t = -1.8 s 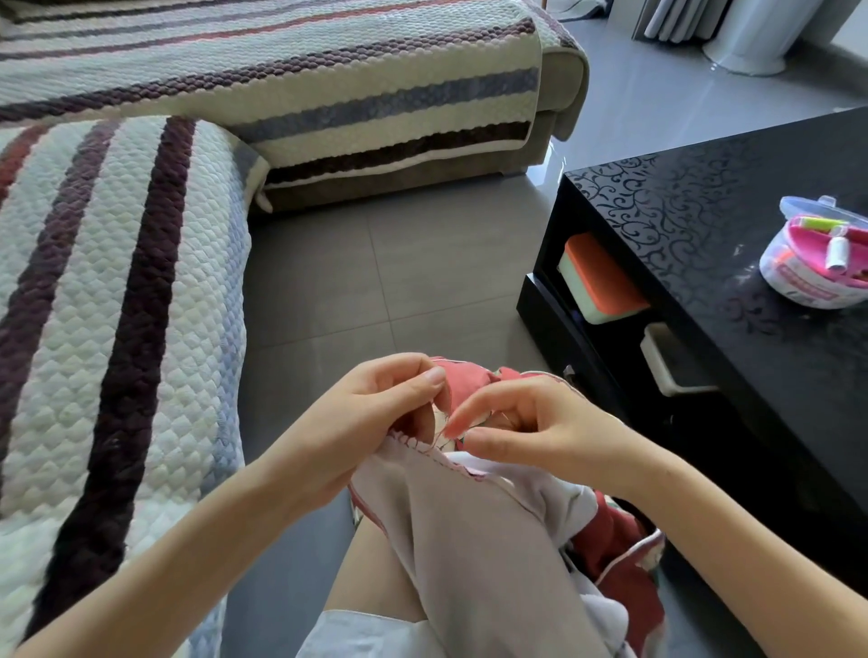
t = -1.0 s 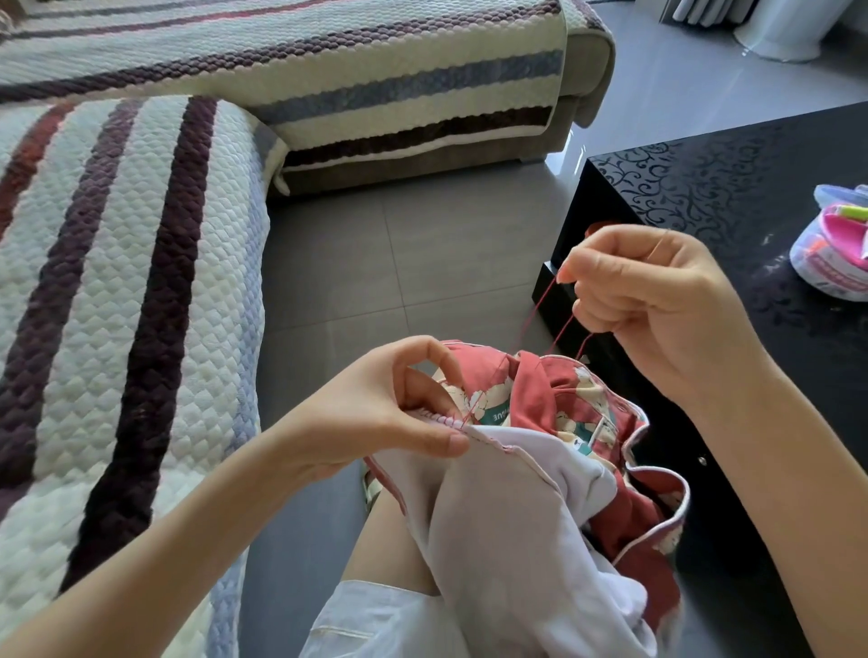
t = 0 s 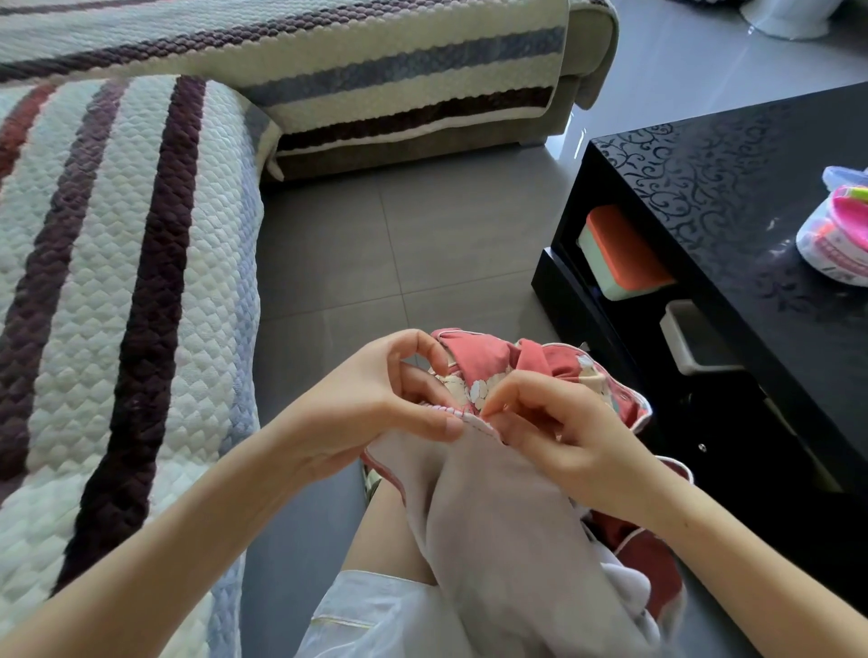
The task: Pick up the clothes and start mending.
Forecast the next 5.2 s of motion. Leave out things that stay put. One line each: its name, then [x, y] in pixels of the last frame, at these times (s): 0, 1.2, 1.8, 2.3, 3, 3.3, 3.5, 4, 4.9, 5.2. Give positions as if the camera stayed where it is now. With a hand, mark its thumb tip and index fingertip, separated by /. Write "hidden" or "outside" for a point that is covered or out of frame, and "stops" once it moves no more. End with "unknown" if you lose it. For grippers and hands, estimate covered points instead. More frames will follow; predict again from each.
red floral garment with white lining: [522, 486] [524, 471] [530, 480] [525, 492] [540, 475] [540, 475] [540, 475] [540, 475] [539, 471] [535, 485]
sewing needle with red thread: [479, 417] [486, 404] [489, 401] [571, 363] [506, 298] [506, 274] [512, 267] [528, 250] [651, 236] [671, 244]
left hand: [461, 438]/[448, 379] [471, 417]/[456, 375] [490, 399]/[446, 362] [479, 390]/[442, 364] [498, 218]/[518, 176] [510, 222]/[526, 183] [508, 216]/[526, 180] [508, 246]/[509, 217] [486, 415]/[473, 412] [465, 450]/[453, 442]
right hand: [489, 418]/[481, 426] [493, 409]/[487, 404] [489, 408]/[478, 386] [570, 352]/[568, 366] [514, 297]/[494, 315] [504, 274]/[505, 298] [512, 278]/[510, 292] [536, 251]/[529, 233] [652, 232]/[633, 248] [675, 249]/[665, 248]

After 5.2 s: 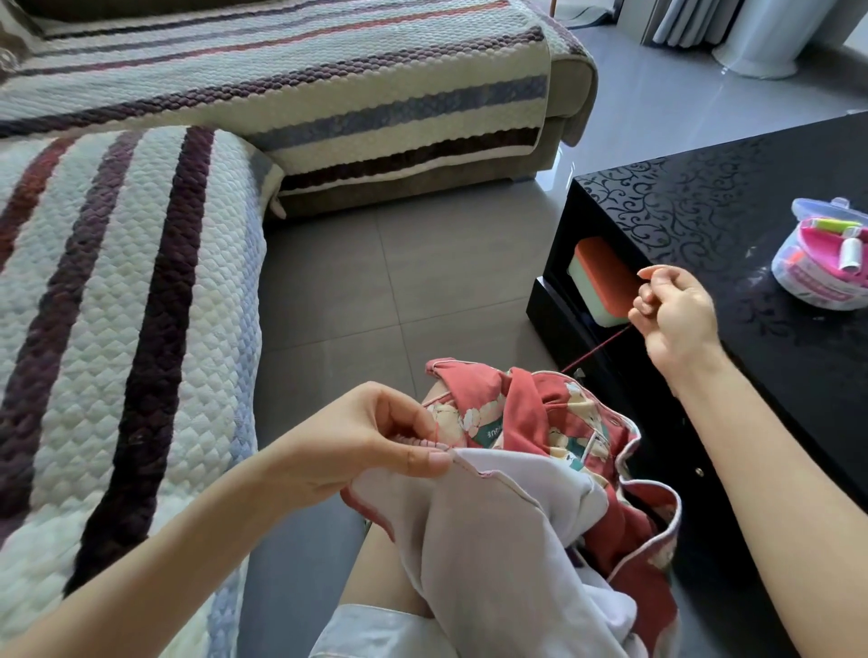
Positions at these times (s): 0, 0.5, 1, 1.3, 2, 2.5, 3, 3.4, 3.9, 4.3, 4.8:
sewing needle with red thread: [648, 275] [478, 455] [523, 340] [529, 298] [467, 451] [461, 450] [475, 445] [471, 433] [479, 420] [506, 415] [582, 333]
left hand: [453, 476]/[443, 469] [457, 488]/[453, 481] [460, 491]/[452, 486] [457, 487]/[450, 482] [449, 473]/[456, 470] [451, 476]/[463, 473] [462, 460]/[464, 471] [469, 437]/[470, 440] [487, 417]/[491, 424] [492, 410]/[501, 416] [471, 408]/[468, 409]
right hand: [653, 280]/[643, 279] [479, 458]/[464, 462] [532, 343]/[524, 358] [508, 334]/[530, 329] [479, 449]/[468, 458] [463, 449]/[460, 466] [485, 428]/[475, 434] [471, 433]/[457, 422] [480, 411]/[477, 419] [524, 402]/[515, 413] [586, 344]/[569, 344]

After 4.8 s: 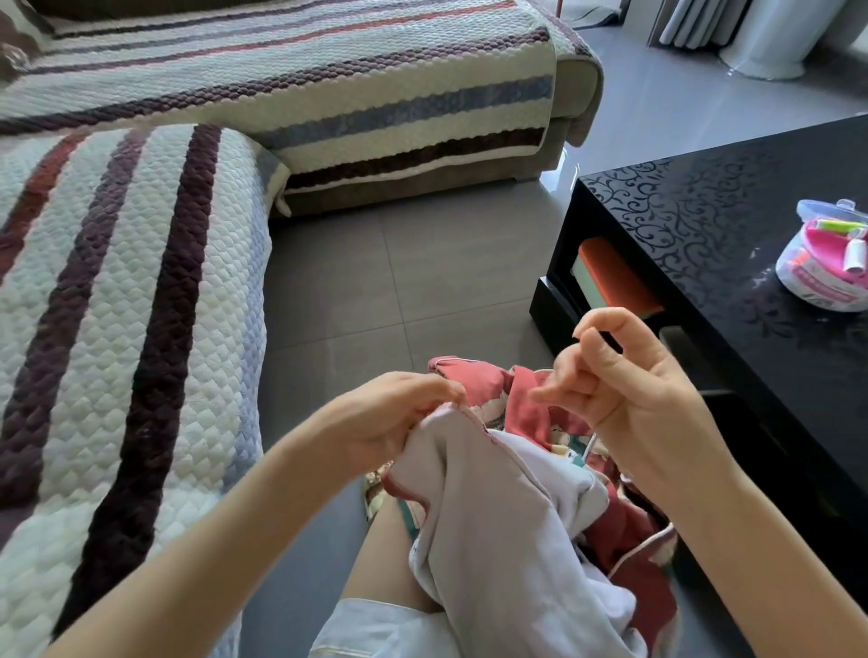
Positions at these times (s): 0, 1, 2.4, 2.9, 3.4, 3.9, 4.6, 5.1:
red floral garment with white lining: [518, 505] [519, 495] [520, 495] [516, 492] [507, 502] [506, 511] [499, 510] [500, 507]
sewing needle with red thread: [585, 330] [480, 320] [617, 256] [471, 409] [476, 405] [513, 339] [450, 444] [452, 446]
left hand: [474, 404]/[471, 405] [505, 276]/[471, 292] [446, 459]/[445, 446] [449, 476]/[441, 460] [449, 481]/[444, 466] [452, 482]/[449, 474] [428, 471]/[432, 466] [431, 464]/[440, 464]
right hand: [588, 340]/[572, 341] [483, 339]/[474, 324] [605, 263]/[600, 268] [468, 411]/[461, 421] [474, 402]/[483, 426] [519, 346]/[528, 366] [459, 438]/[459, 448] [461, 440]/[459, 453]

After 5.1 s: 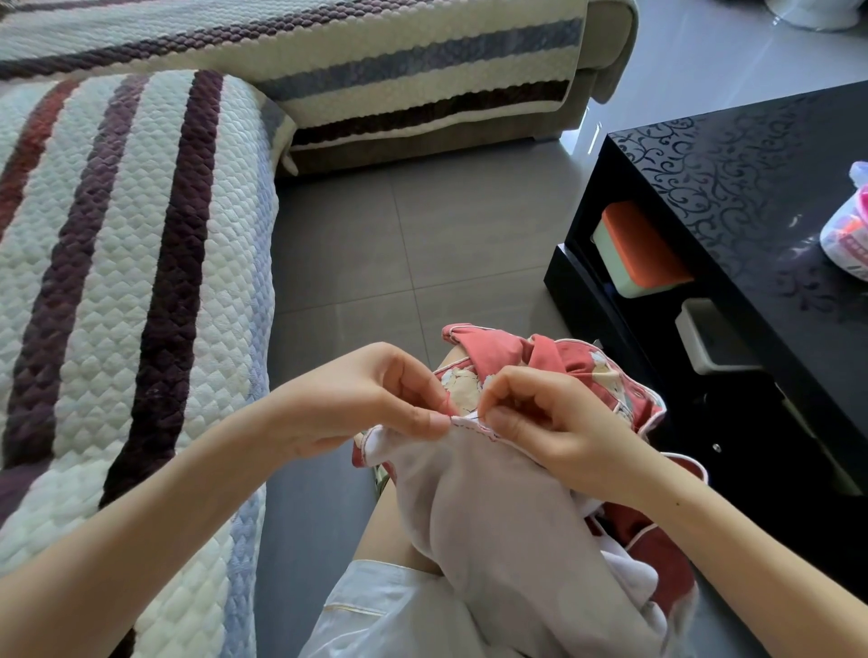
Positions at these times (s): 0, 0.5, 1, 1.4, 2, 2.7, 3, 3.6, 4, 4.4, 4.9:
red floral garment with white lining: [529, 483] [527, 482] [525, 482] [525, 482] [532, 481] [543, 493] [541, 495] [553, 483] [553, 483] [553, 483] [553, 468]
sewing needle with red thread: [473, 417] [472, 417] [473, 416] [469, 419] [488, 405] [497, 388] [506, 386] [597, 281] [502, 321] [529, 297] [643, 206]
left hand: [452, 435]/[462, 435] [462, 438]/[462, 437] [455, 433]/[465, 438] [455, 431]/[461, 439] [490, 426]/[475, 426] [498, 388]/[495, 398] [491, 386]/[495, 394] [462, 292]/[455, 299] [529, 256]/[532, 288] [511, 286]/[507, 308] [510, 422]/[504, 410]
right hand: [482, 411]/[481, 424] [477, 412]/[477, 425] [480, 415]/[481, 426] [478, 415]/[477, 425] [492, 415]/[482, 418] [500, 380]/[490, 387] [531, 374]/[514, 380] [590, 280]/[571, 279] [505, 323]/[489, 325] [555, 310]/[531, 300] [626, 257]/[608, 258]

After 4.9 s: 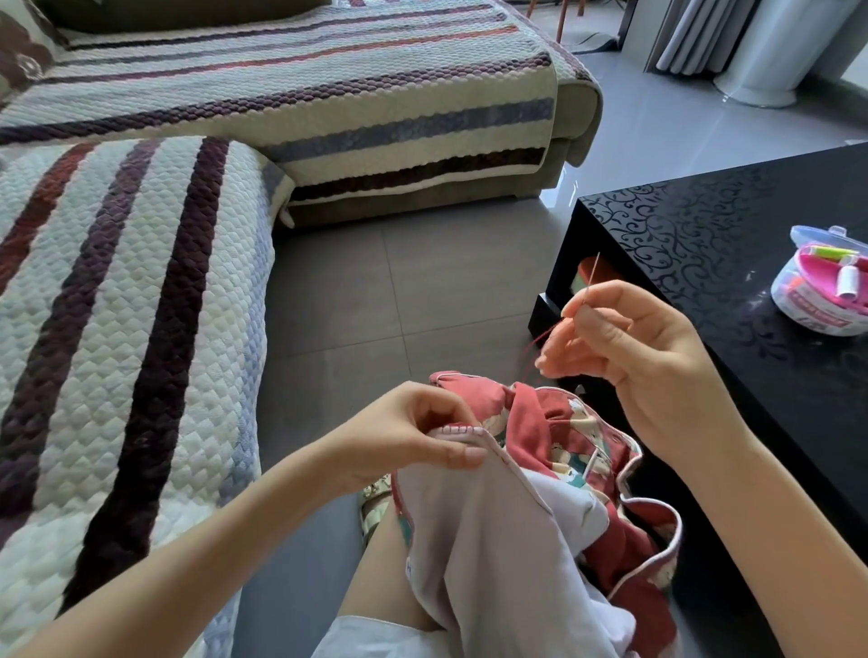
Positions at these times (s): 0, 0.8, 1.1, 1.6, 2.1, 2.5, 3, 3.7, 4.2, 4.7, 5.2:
red floral garment with white lining: [522, 510] [510, 512] [506, 520] [505, 527] [503, 527] [505, 524] [506, 524] [509, 526] [513, 527] [515, 533] [519, 533]
sewing needle with red thread: [591, 278] [494, 412] [458, 464] [493, 396] [457, 458] [463, 462] [464, 464] [459, 464] [470, 448] [470, 436] [539, 410]
left hand: [489, 468]/[482, 456] [457, 510]/[449, 501] [458, 511]/[455, 505] [462, 514]/[455, 511] [441, 485]/[439, 483] [443, 481]/[443, 484] [443, 483]/[442, 486] [455, 484]/[456, 489] [469, 451]/[470, 461] [481, 441]/[467, 450] [461, 447]/[462, 458]
right hand: [580, 320]/[566, 320] [488, 419]/[465, 408] [459, 469]/[460, 473] [488, 400]/[494, 408] [473, 457]/[465, 464] [480, 463]/[467, 467] [476, 461]/[467, 471] [459, 461]/[457, 479] [476, 453]/[459, 459] [471, 424]/[464, 434] [537, 394]/[529, 414]

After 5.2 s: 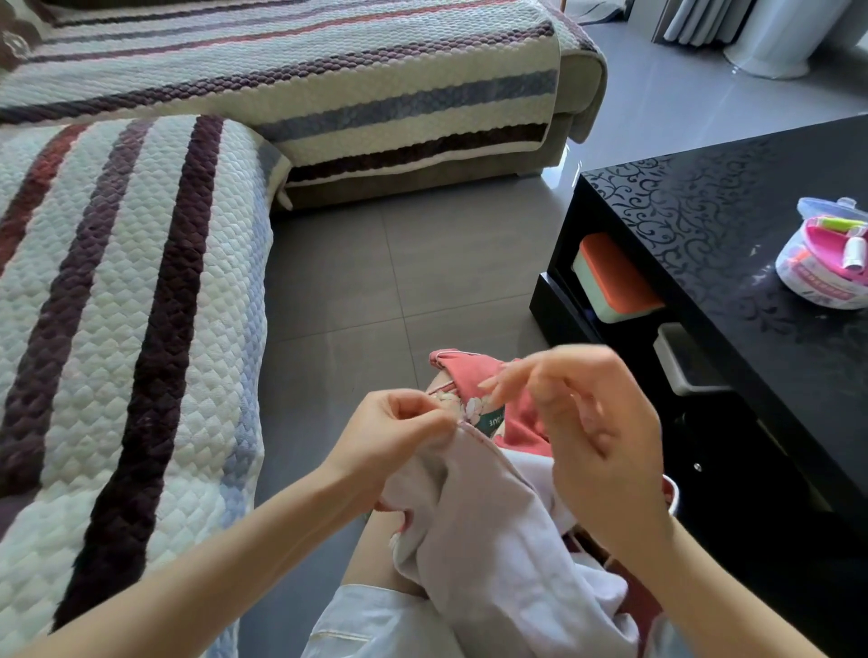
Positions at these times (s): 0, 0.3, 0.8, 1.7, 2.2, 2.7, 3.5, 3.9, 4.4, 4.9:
sewing needle with red thread: [534, 377] [566, 315] [486, 338] [622, 276] [613, 229] [481, 428] [512, 352] [516, 359] [576, 314] [474, 430]
left hand: [458, 419]/[460, 431] [453, 382]/[449, 384] [486, 295]/[489, 313] [474, 422]/[465, 414] [466, 466]/[465, 456] [459, 479]/[457, 466] [461, 474]/[462, 464] [459, 468]/[455, 463] [460, 487]/[444, 479] [458, 476]/[455, 463]
right hand: [532, 361]/[524, 381] [553, 334]/[547, 341] [491, 347]/[477, 359] [610, 279]/[595, 289] [599, 248]/[599, 244] [476, 439]/[456, 434] [510, 361]/[518, 372] [517, 358]/[516, 368] [575, 308]/[571, 317] [468, 434]/[452, 412]

